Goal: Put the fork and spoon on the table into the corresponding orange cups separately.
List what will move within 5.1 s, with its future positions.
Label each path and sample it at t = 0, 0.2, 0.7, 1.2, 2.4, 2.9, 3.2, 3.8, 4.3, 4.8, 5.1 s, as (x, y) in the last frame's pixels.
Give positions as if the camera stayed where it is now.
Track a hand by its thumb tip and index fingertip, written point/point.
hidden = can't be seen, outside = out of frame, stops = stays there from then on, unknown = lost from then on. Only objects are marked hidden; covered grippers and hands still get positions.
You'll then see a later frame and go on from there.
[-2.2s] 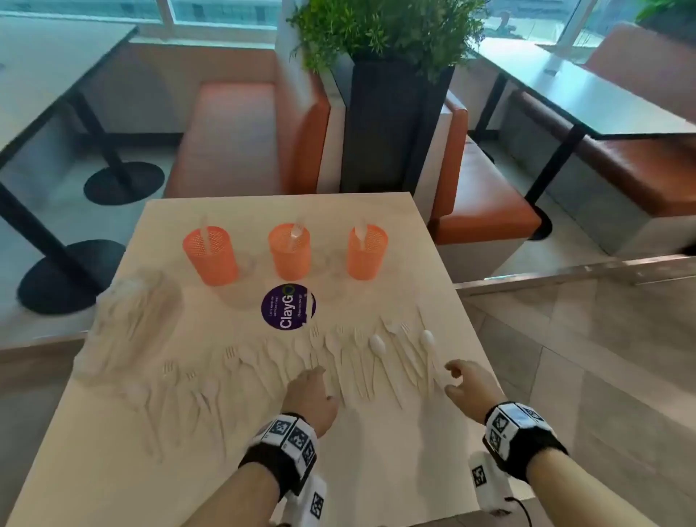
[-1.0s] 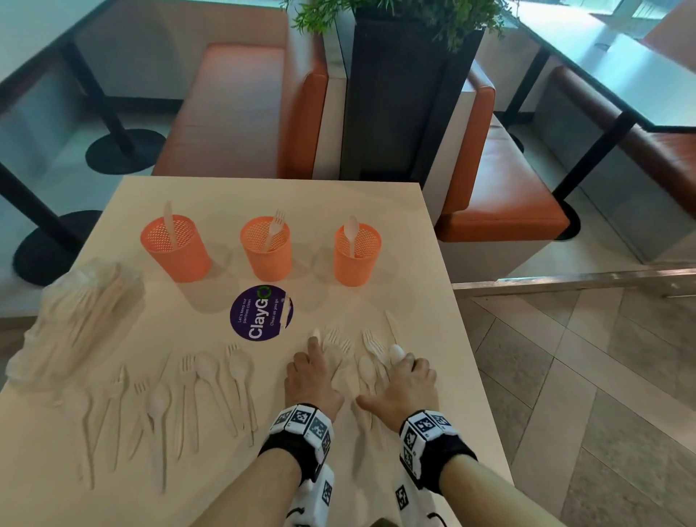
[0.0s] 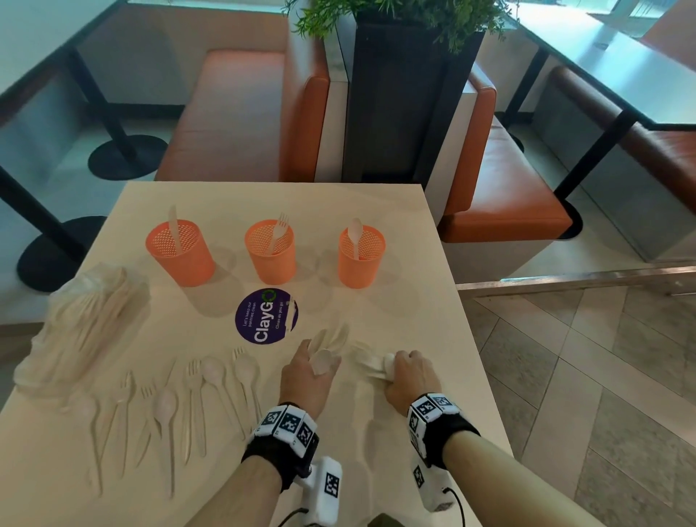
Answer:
bunch of white plastic cutlery: (325, 350) (325, 343) (317, 337) (318, 330) (338, 350) (340, 345) (340, 339) (303, 336) (243, 350) (197, 346) (190, 334)
bunch of white plastic cutlery: (373, 363) (370, 365) (383, 313) (399, 302) (381, 330) hidden hidden hidden hidden hidden hidden
left hand: (339, 352)/(321, 340) (341, 343)/(327, 352) (340, 336)/(329, 335) (338, 327)/(327, 323) (358, 342)/(366, 338) (372, 363)/(362, 335) (358, 361)/(362, 349) (317, 356)/(315, 339) (256, 368)/(257, 339) (209, 366)/(211, 341) (203, 365)/(196, 359)
right hand: (393, 378)/(399, 363) (391, 374)/(392, 363) (368, 330)/(395, 336) (370, 319)/(394, 325) (359, 307)/(354, 327) (336, 305)/(326, 321) (339, 302)/(326, 324) (324, 274)/(316, 275) (251, 311)/(215, 298) (195, 312)/(187, 310) (200, 267)/(192, 272)

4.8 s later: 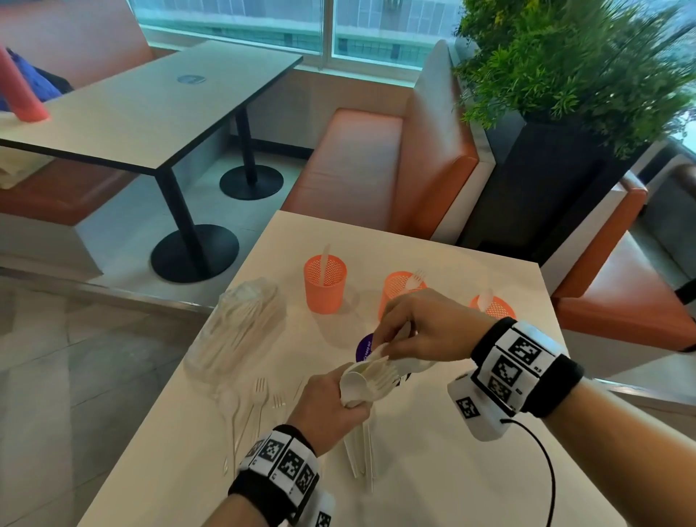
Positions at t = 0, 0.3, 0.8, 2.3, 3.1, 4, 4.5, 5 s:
bunch of white plastic cutlery: (370, 380) (363, 367) (360, 361) (299, 326) (300, 320) (319, 333) (321, 337) (314, 335)
white plastic knife: hidden (377, 335) (380, 316) (390, 205) (312, 248) (318, 254) stops
left hand: (372, 401)/(378, 378) (364, 398)/(361, 391) (365, 389)/(357, 385) (311, 342)/(306, 367) (311, 337)/(306, 356) (335, 347)/(326, 350) (334, 352)/(328, 353) (324, 352)/(316, 357)
right hand: (382, 351)/(372, 347) (388, 311)/(380, 314) (378, 299)/(377, 295) (417, 182)/(416, 169) (322, 235)/(315, 230) (310, 284)/(294, 263) (319, 308)/(315, 304) (320, 283)/(318, 277)

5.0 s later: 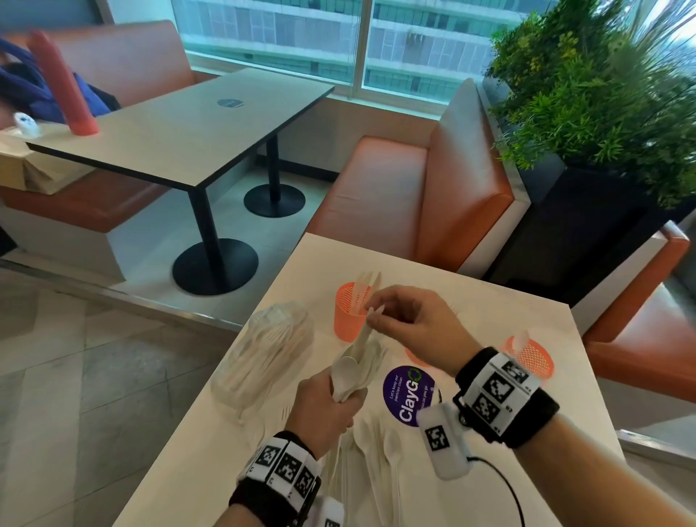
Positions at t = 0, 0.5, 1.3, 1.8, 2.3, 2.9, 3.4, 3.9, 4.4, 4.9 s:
bunch of white plastic cutlery: (355, 369) (325, 354) (341, 354) (389, 363) (398, 365) (369, 353) (368, 354) (384, 370) (357, 369) (335, 353)
white plastic knife: (364, 334) (393, 249) hidden hidden hidden hidden hidden hidden hidden hidden
white plastic forks: hidden hidden hidden hidden (419, 368) (473, 327) (447, 319) hidden hidden hidden
white plastic knife: hidden hidden hidden hidden hidden hidden hidden hidden (388, 330) (369, 285)
left hand: (364, 389)/(356, 394) (341, 371)/(336, 379) (358, 372)/(354, 370) (416, 383)/(403, 376) (417, 367)/(415, 375) (390, 362)/(384, 366) (387, 367)/(388, 364) (406, 383)/(399, 390) (378, 383)/(371, 392) (348, 368)/(353, 367)
right hand: (368, 319)/(366, 312) (428, 220)/(426, 215) (351, 340)/(349, 317) (415, 346)/(414, 327) (439, 351)/(441, 347) (521, 297)/(520, 291) (467, 302)/(470, 298) (404, 345)/(393, 334) (407, 293)/(406, 294) (386, 264)/(386, 263)

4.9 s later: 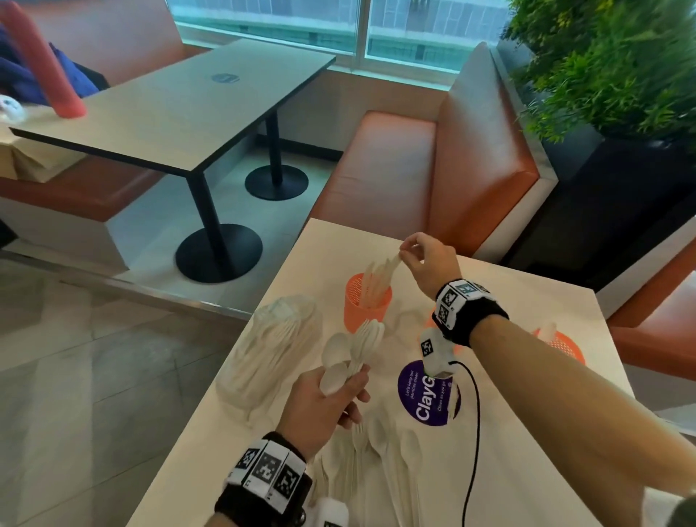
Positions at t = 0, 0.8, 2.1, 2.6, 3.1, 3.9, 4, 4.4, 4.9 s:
bunch of white plastic cutlery: (348, 356) (387, 390) (484, 413) (550, 434) (556, 389) (561, 344) stops
handful of white plastic cutlery: hidden (289, 452) (289, 452) (289, 452) (289, 452) (289, 452) (289, 452) (294, 445) (317, 436)
handful of white plastic cutlery: (387, 465) (387, 465) (387, 465) (387, 465) (387, 465) (387, 465) (387, 465) (382, 461) (372, 452)
left hand: (364, 373)/(368, 372) (406, 402)/(413, 400) (508, 444)/(486, 443) (547, 483)/(517, 479) unknown
right hand: (401, 253)/(401, 253) (478, 269)/(474, 274) (483, 399)/(480, 388) (542, 411)/(546, 400) unknown

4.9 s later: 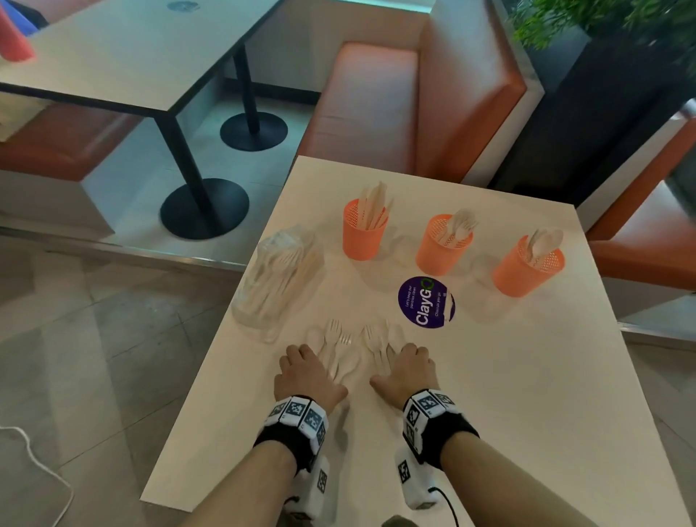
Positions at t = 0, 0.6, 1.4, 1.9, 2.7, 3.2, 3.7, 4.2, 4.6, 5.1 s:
handful of white plastic cutlery: (329, 348) (352, 354) (349, 318) (345, 326) (382, 348) (381, 344) (376, 339) (385, 344) (355, 334) (352, 311)
handful of white plastic cutlery: (382, 344) (391, 355) (406, 317) (426, 310) hidden hidden hidden hidden hidden hidden
white plastic knife: hidden hidden hidden hidden hidden hidden (407, 322) (415, 317) (463, 211) (380, 202)
left hand: (342, 387)/(304, 351) (329, 370)/(325, 356) (367, 318)/(356, 313) (367, 323)/(357, 334) (394, 337)/(400, 335) (396, 334)/(403, 333) (391, 341)/(404, 348) (406, 346)/(412, 354) (372, 346)/(371, 353) (376, 322)/(368, 341)
right hand: (374, 375)/(404, 356) (410, 371)/(415, 361) (392, 333)/(400, 328) (390, 313)/(404, 331) (387, 331)/(385, 339) (390, 330)/(384, 324) (409, 308)/(418, 296) (418, 294)/(424, 287) (462, 180)/(468, 174) (379, 186)/(389, 176)

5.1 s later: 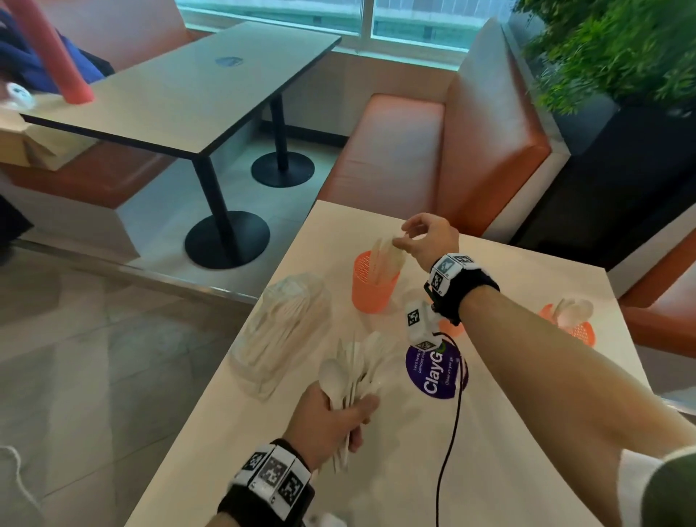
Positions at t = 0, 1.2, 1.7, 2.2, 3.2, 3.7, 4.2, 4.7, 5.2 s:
handful of white plastic cutlery: (350, 380) (369, 394) (345, 369) (333, 363) (404, 387) (415, 384) (392, 376) (424, 389) (440, 428)
white plastic knife: hidden (378, 353) (419, 222) (389, 263) hidden hidden hidden hidden hidden
white plastic fork: hidden hidden hidden hidden (439, 379) (468, 350) (486, 281) hidden hidden
left hand: (375, 397)/(364, 418) (392, 419)/(385, 429) (369, 385)/(368, 396) (355, 379)/(347, 405) (441, 417)/(427, 405) (436, 419)/(419, 420) (413, 404)/(401, 400) (441, 420)/(426, 418) (460, 475)/(443, 473)
right hand: (392, 242)/(402, 233) (381, 319)/(379, 311) (450, 186)/(456, 185) (392, 242)/(402, 233) (417, 396)/(422, 370) (474, 349)/(469, 329) (498, 278)/(497, 268) (442, 342)/(424, 324) (461, 394)/(429, 370)

